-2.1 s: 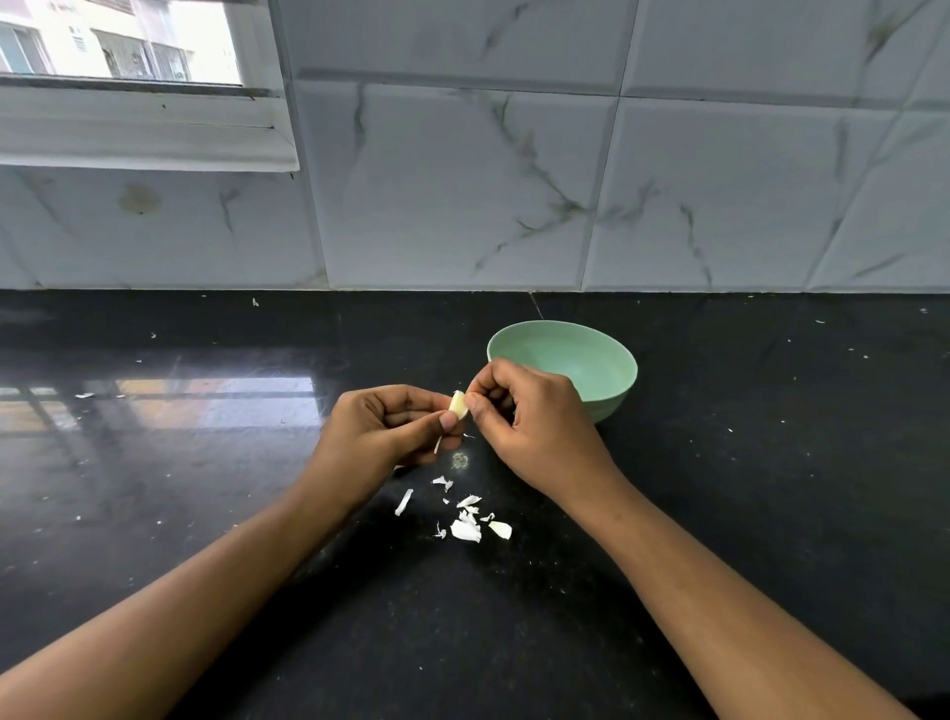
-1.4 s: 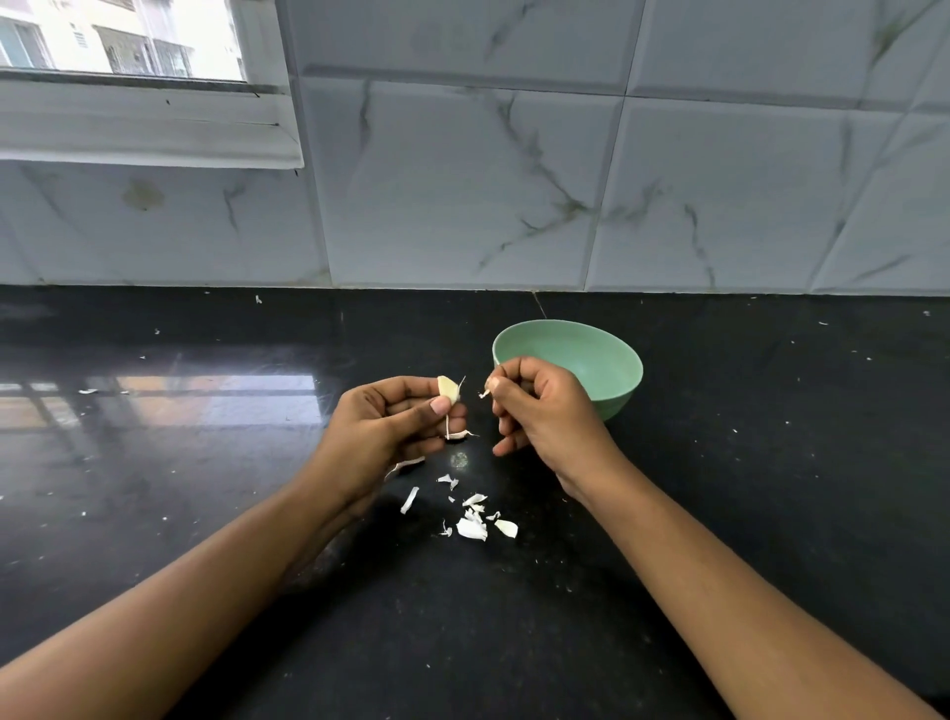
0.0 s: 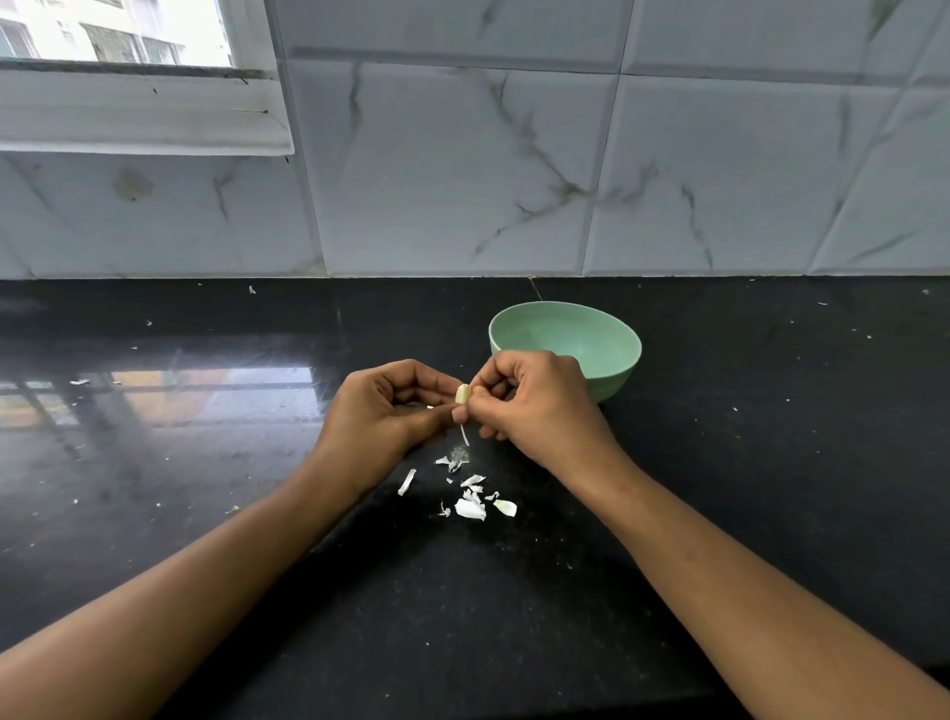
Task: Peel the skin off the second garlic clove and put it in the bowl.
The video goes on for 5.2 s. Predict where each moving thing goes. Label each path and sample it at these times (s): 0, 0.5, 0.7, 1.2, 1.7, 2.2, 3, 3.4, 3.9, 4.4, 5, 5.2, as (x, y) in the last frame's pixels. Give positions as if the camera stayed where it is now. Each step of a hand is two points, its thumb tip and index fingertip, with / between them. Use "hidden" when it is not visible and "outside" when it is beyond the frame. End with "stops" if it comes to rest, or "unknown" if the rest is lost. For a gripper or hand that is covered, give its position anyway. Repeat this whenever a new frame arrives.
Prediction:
garlic clove: (462, 393) (448, 375) (444, 377) (449, 381) (449, 385) (450, 383) (454, 386) (460, 390) (462, 389) (456, 383) (460, 386) (461, 392)
left hand: (472, 415)/(466, 393) (450, 392)/(453, 373) (447, 390)/(452, 367) (447, 395)/(461, 371) (450, 402)/(464, 381) (448, 398)/(465, 375) (452, 402)/(466, 383) (449, 405)/(471, 387) (451, 409)/(471, 386) (454, 394)/(466, 382) (447, 399)/(462, 388) (452, 398)/(465, 395)
right hand: (472, 390)/(476, 404) (478, 378)/(478, 377) (471, 382)/(478, 403) (483, 384)/(471, 377) (485, 384)/(477, 388) (479, 410)/(492, 397) (500, 393)/(467, 390) (465, 394)/(449, 365) (463, 394)/(470, 381) (471, 380)/(472, 383) (470, 373)/(469, 368) (462, 389)/(465, 382)

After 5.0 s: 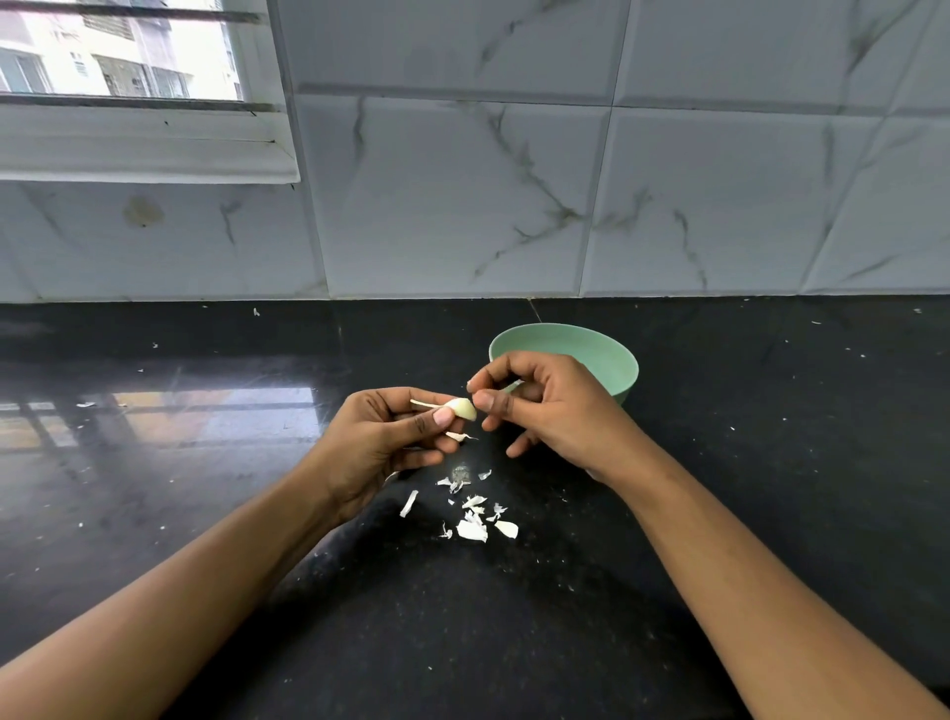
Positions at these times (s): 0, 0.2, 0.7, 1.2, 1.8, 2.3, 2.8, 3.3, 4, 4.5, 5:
left hand: (449, 421)/(464, 410) (454, 420)/(466, 417) (464, 434)/(473, 398) (458, 419)/(472, 391) (453, 414)/(467, 395) (456, 416)/(457, 400) (459, 422)/(472, 395) (443, 413)/(467, 401) (450, 416)/(473, 414) (464, 432)/(479, 422) (461, 428)/(479, 417)
right hand: (472, 395)/(471, 391) (464, 412)/(466, 404) (467, 423)/(474, 419) (469, 406)/(470, 398) (463, 405)/(462, 345) (461, 405)/(460, 348) (476, 393)/(486, 337) (478, 431)/(471, 438) (464, 409)/(461, 402) (462, 415)/(464, 412) (468, 407)/(486, 422)

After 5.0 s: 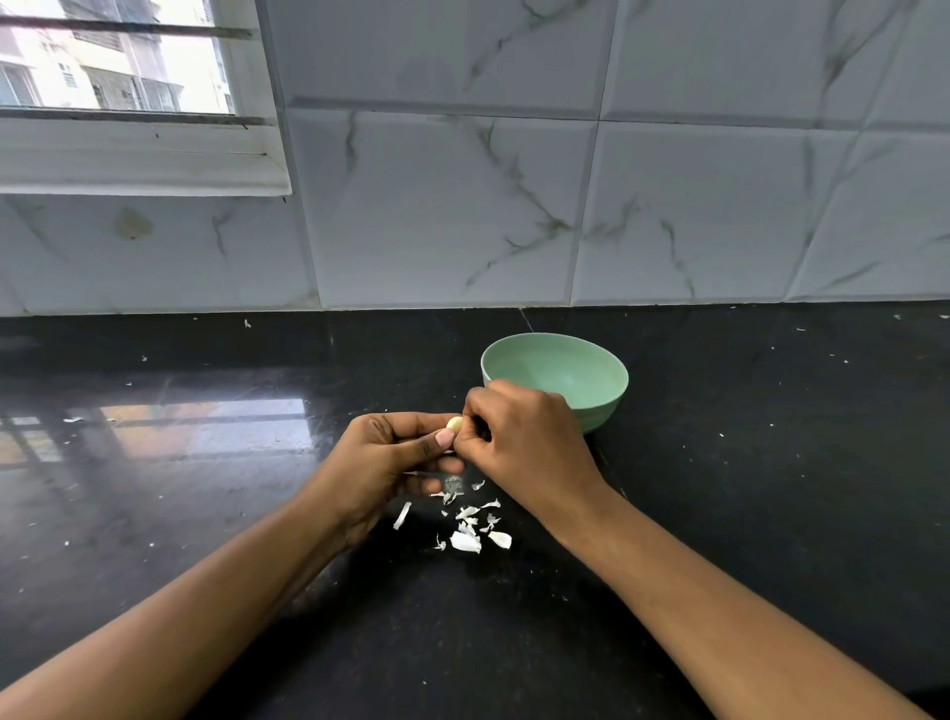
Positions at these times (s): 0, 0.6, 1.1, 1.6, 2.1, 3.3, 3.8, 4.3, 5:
left hand: (454, 439)/(471, 428) (448, 429)/(462, 418) (455, 433)/(462, 417) (453, 438)/(459, 409) (450, 450)/(462, 434) (449, 434)/(460, 427) stops
right hand: (461, 418)/(479, 432) (458, 416)/(458, 411) (455, 419)/(462, 425) (471, 406)/(462, 393) (462, 441)/(442, 390) (454, 432)/(452, 395) (458, 437)/(445, 396) (455, 425)/(456, 419) (456, 431)/(453, 391)

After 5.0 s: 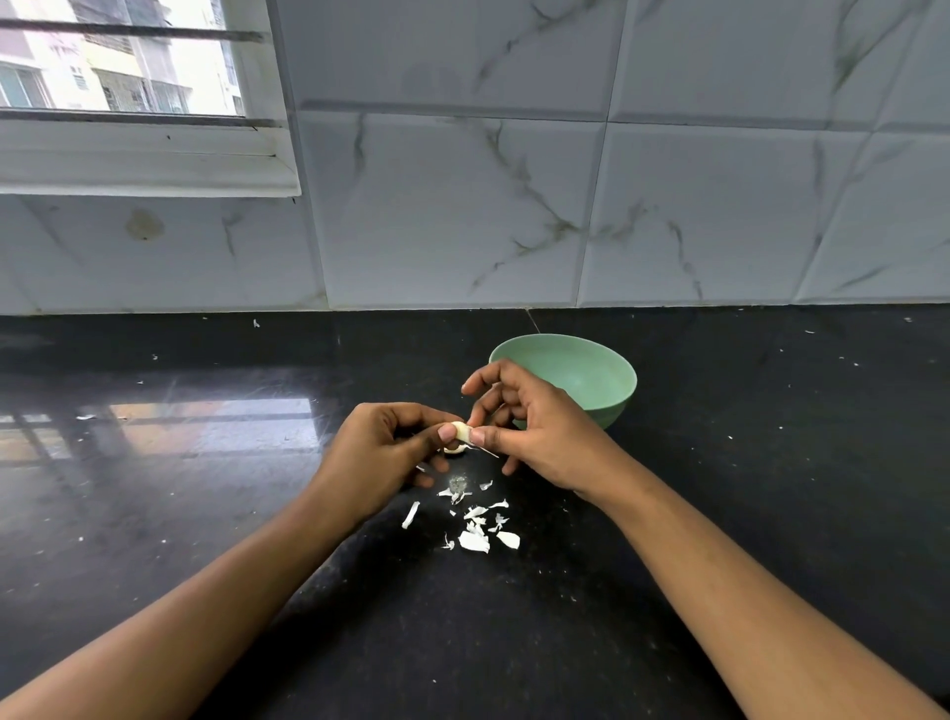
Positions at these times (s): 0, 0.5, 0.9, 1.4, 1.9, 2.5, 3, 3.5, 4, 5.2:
left hand: (453, 429)/(466, 427) (446, 423)/(459, 430) (442, 421)/(454, 430) (453, 447)/(456, 427) (455, 446)/(456, 428) (431, 396)/(449, 431) (443, 428)/(445, 417) (443, 436)/(450, 419) (452, 426)/(439, 463) (455, 419)/(463, 407)
right hand: (465, 431)/(462, 391) (475, 424)/(470, 399) (482, 422)/(474, 427) (488, 438)/(477, 426) (466, 426)/(469, 423) (468, 434)/(466, 414) (473, 411)/(477, 431) (468, 428)/(466, 413) (465, 434)/(472, 424) (456, 427)/(471, 456)

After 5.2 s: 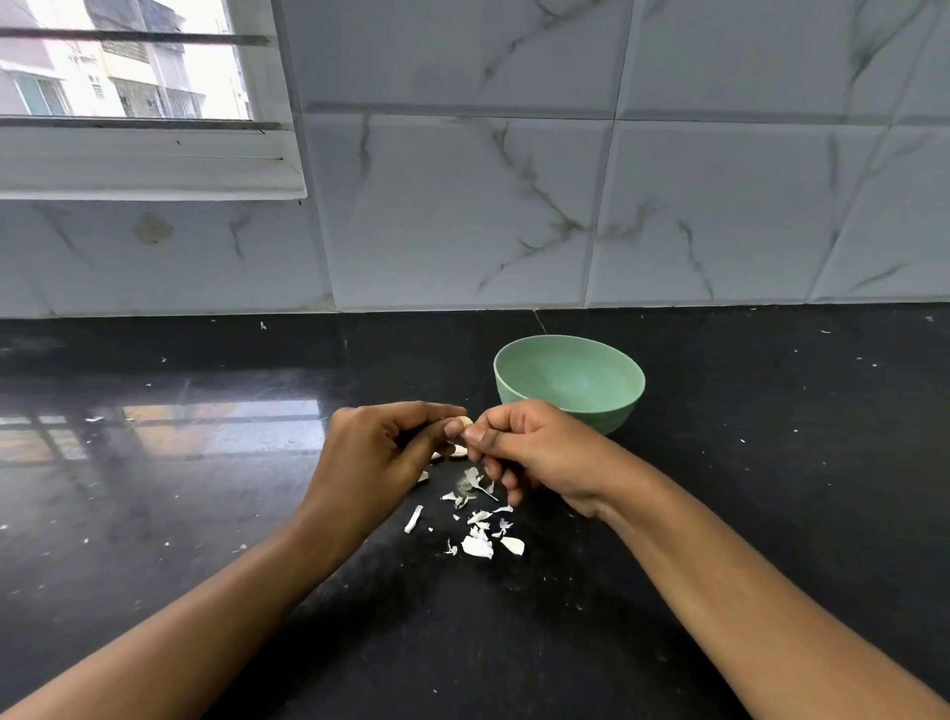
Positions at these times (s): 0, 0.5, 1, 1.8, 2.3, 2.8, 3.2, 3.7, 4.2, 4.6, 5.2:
garlic clove: (463, 425) (458, 413) (457, 424) (464, 436) (468, 431) (465, 433) (466, 438) (482, 430) (474, 424) (462, 405) (504, 398)
left hand: (457, 422)/(466, 410) (448, 415)/(449, 400) (446, 410)/(446, 426) (473, 447)/(488, 425) (460, 437)/(473, 433) (450, 438)/(457, 428) (452, 435)/(442, 439) (460, 438)/(457, 427) (468, 428)/(480, 421) (456, 416)/(466, 404) (449, 414)/(464, 409)
right hand: (458, 430)/(473, 460) (473, 424)/(489, 444) (454, 431)/(453, 422) (469, 433)/(470, 447) (471, 433)/(469, 446) (476, 451)/(489, 441) (466, 440)/(467, 431) (477, 451)/(482, 425) (473, 438)/(476, 423) (485, 382)/(491, 396) (504, 393)/(503, 380)

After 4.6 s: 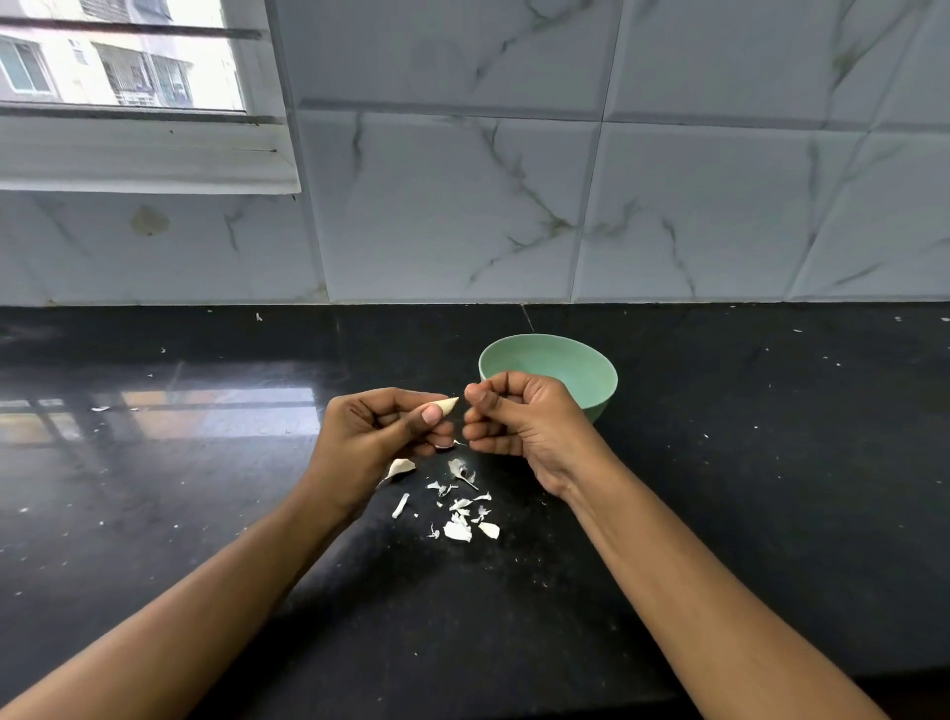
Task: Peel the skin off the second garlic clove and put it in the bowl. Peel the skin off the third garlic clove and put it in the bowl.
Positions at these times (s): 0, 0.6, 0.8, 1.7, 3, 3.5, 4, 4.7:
garlic clove: (444, 405) (483, 399) (513, 374) (553, 444) hidden hidden hidden hidden
garlic clove: (444, 447) (444, 447) (444, 447) hidden (444, 443) (446, 405) (439, 403) (451, 421)
green bowl: (548, 382) (548, 382) (548, 382) (570, 397) stops
left hand: (438, 416)/(447, 404) (433, 412)/(447, 408) (462, 387)/(448, 323) (504, 391)/(522, 340) (425, 436)/(431, 411) (440, 419)/(449, 395) (444, 416)/(443, 399) (446, 428)/(451, 411)
right hand: (465, 385)/(471, 398) (482, 395)/(482, 383) (514, 377)/(516, 362) (577, 393)/(555, 384) (444, 442)/(445, 438) (443, 409)/(450, 406) (444, 412)/(439, 410) (460, 419)/(457, 427)

